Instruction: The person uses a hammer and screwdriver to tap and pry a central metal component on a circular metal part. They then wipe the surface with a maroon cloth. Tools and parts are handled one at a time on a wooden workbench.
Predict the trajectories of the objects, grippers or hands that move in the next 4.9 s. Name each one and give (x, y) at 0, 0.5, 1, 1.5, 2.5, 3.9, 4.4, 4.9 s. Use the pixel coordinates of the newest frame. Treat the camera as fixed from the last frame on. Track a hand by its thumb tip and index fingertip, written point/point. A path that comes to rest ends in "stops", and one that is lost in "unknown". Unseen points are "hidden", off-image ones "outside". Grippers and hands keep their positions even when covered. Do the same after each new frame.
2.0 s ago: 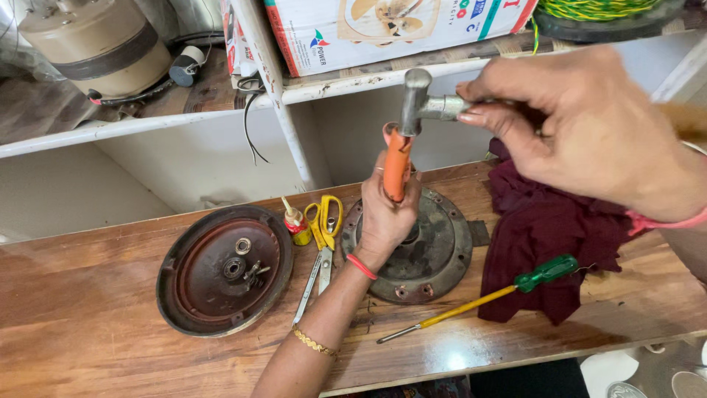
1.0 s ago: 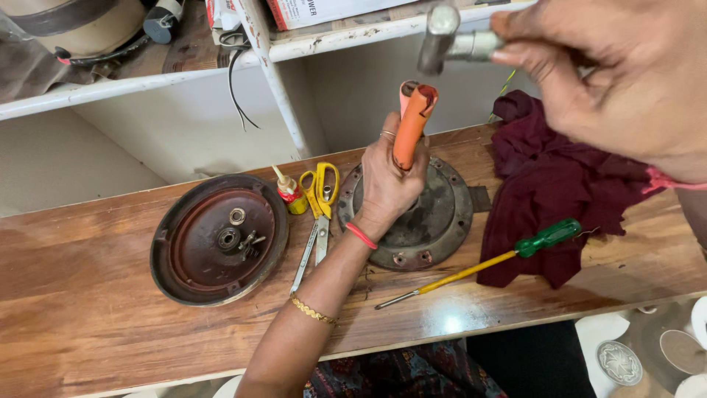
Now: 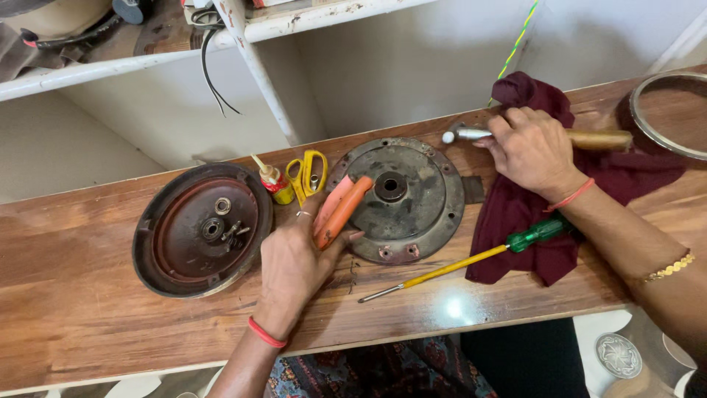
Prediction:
hammer with wooden handle: (536, 138) (539, 139) (539, 140) (534, 141) (514, 147) stops
orange-handled pliers: (326, 232) (305, 234) (295, 246) (280, 248) stops
green and yellow screwdriver: (477, 258) (477, 258) (477, 258) (477, 258) (465, 260) (513, 201) (510, 222) (518, 144)
left hand: (354, 233)/(324, 182) (338, 231)/(295, 199) (307, 242)/(301, 202) (387, 204)/(381, 178) (335, 199)/(326, 169) (397, 207)/(389, 168) (396, 207)/(388, 167) (401, 209)/(389, 162)
right hand: (482, 143)/(498, 129) (480, 152)/(495, 131) (481, 153)/(497, 133) (481, 155)/(494, 135) (489, 274)/(479, 247) (532, 221)/(506, 196) (517, 245)/(492, 215) (528, 149)/(504, 137)

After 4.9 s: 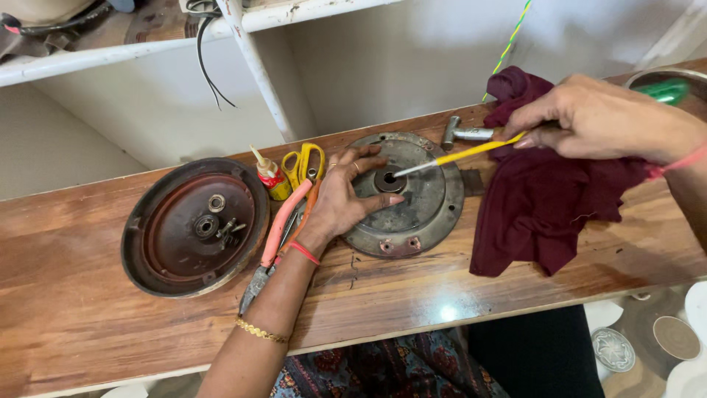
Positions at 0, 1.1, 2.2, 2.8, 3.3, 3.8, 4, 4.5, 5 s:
green and yellow screwdriver: (514, 140) (375, 171) (373, 184) (360, 156) (342, 187) (352, 183) (351, 186) stops
left hand: (398, 205)/(386, 158) (319, 121)/(353, 146) (307, 127)/(339, 151) (333, 105)/(361, 142) (355, 190)/(373, 163) (357, 190)/(380, 164) (363, 194)/(384, 168) (359, 196)/(384, 168) (370, 191)/(371, 186)
right hand: (524, 146)/(499, 134) (409, 225)/(416, 236) (440, 263)/(437, 278) (515, 235)/(507, 245) (465, 154)/(451, 127) (456, 170)/(443, 148) (455, 169)/(441, 149) (451, 172)/(440, 149) (451, 170)/(447, 146)

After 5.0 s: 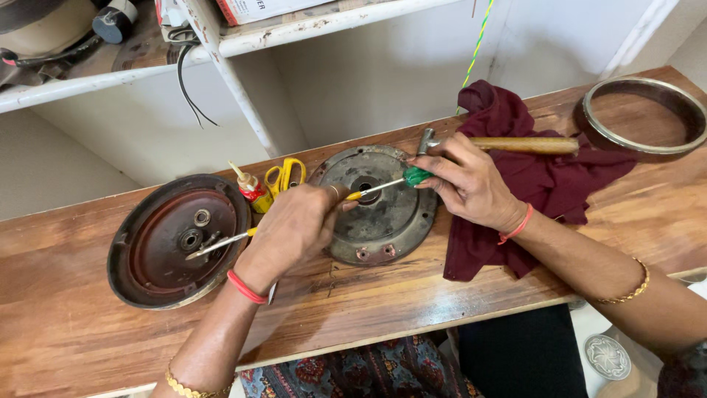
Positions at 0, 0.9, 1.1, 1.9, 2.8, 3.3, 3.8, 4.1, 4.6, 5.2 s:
green and yellow screwdriver: (326, 207) (327, 200) (339, 193) (356, 150) (357, 161) (360, 159) (353, 155) (351, 167) (359, 164) (375, 153)
left hand: (343, 208)/(344, 203) (339, 204)/(351, 198) (359, 201)/(367, 194) (293, 124)/(317, 116) (268, 130)/(320, 148) (276, 113)/(327, 145) (266, 128)/(313, 133) (261, 126)/(308, 151) (282, 131)/(329, 138) (362, 132)/(381, 141)
right hand: (420, 185)/(412, 163) (414, 194)/(415, 171) (411, 195)/(415, 173) (414, 176)/(429, 163) (398, 199)/(418, 187) (418, 198)/(412, 214) (400, 196)/(421, 180) (398, 206)/(419, 205) (409, 190)/(410, 209) (404, 186)/(400, 186)

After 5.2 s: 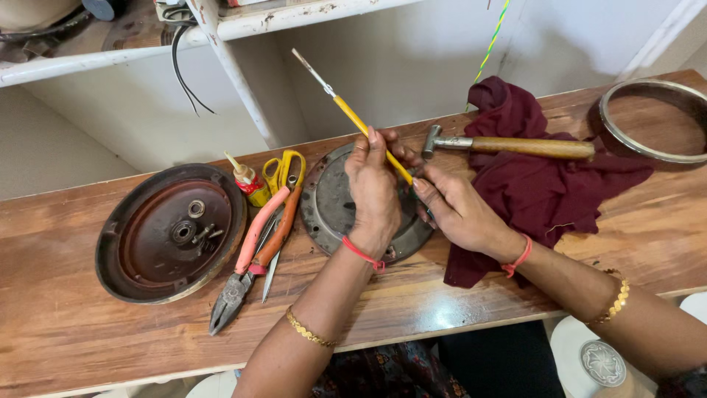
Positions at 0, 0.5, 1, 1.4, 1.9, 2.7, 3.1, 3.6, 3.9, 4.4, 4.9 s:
green and yellow screwdriver: (384, 151) (429, 139) (222, 116) (243, 176) (241, 182) (240, 212) (247, 219) (290, 150) (256, 153) (469, 98) (505, 111)
left hand: (372, 129)/(391, 138) (398, 154)/(401, 135) (282, 127)/(284, 124) (294, 175)/(298, 168) (297, 177)/(298, 171) (292, 194)/(290, 187) (300, 198)/(295, 191) (340, 160)/(334, 154) (323, 154)/(317, 153) (409, 132)/(399, 118) (384, 215)/(372, 173)
right hand: (413, 187)/(408, 186) (504, 123)/(496, 120) (476, 156)/(488, 127) (473, 165)/(489, 133) (471, 166)/(486, 138) (471, 168)/(485, 138) (471, 165)/(483, 138) (471, 159)/(481, 136) (453, 153)/(467, 121) (388, 165)/(389, 161) (409, 157)/(416, 164)

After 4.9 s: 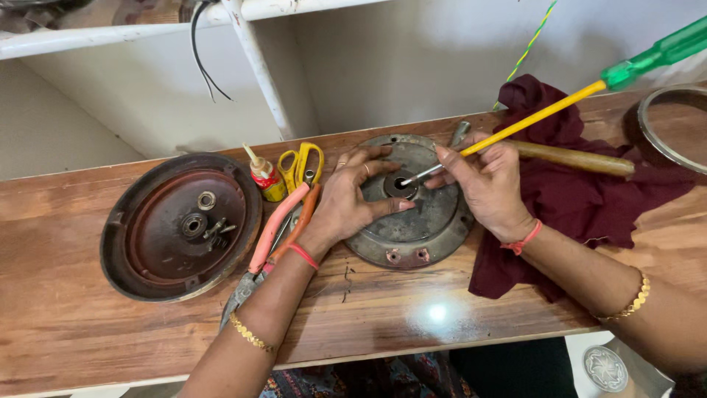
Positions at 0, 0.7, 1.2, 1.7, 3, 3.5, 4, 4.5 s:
green and yellow screwdriver: (558, 106) (545, 105) (501, 90) (600, 127) (564, 165) (535, 89) (576, 108) (561, 114)
right hand: (442, 151)/(448, 158) (433, 152)/(441, 157) (430, 150)/(430, 153) (451, 158)/(454, 163) (426, 176)/(429, 179) (432, 155)/(437, 156) (443, 161)/(451, 168) (439, 158)/(453, 168)

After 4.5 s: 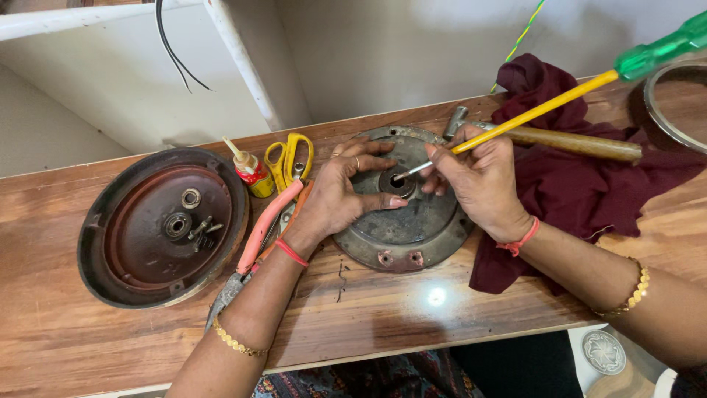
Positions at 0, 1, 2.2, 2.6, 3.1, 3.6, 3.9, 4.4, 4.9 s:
green and yellow screwdriver: (563, 98) (559, 98) (530, 58) (531, 100) (505, 57) (252, 176) (206, 181) (466, 131) outside
left hand: (398, 209)/(394, 166) (399, 209)/(393, 169) (400, 210)/(394, 171) (400, 211)/(396, 168) (423, 196)/(396, 107) (293, 156)/(317, 155) (216, 144)/(243, 151) (389, 145)/(393, 151) (375, 160)/(370, 155)
right hand: (432, 148)/(447, 159) (429, 147)/(442, 159) (432, 146)/(431, 148) (414, 172)/(414, 173) (409, 169)/(430, 175) (397, 225)/(415, 217) (413, 195)/(419, 202) (523, 177)/(526, 165) outside

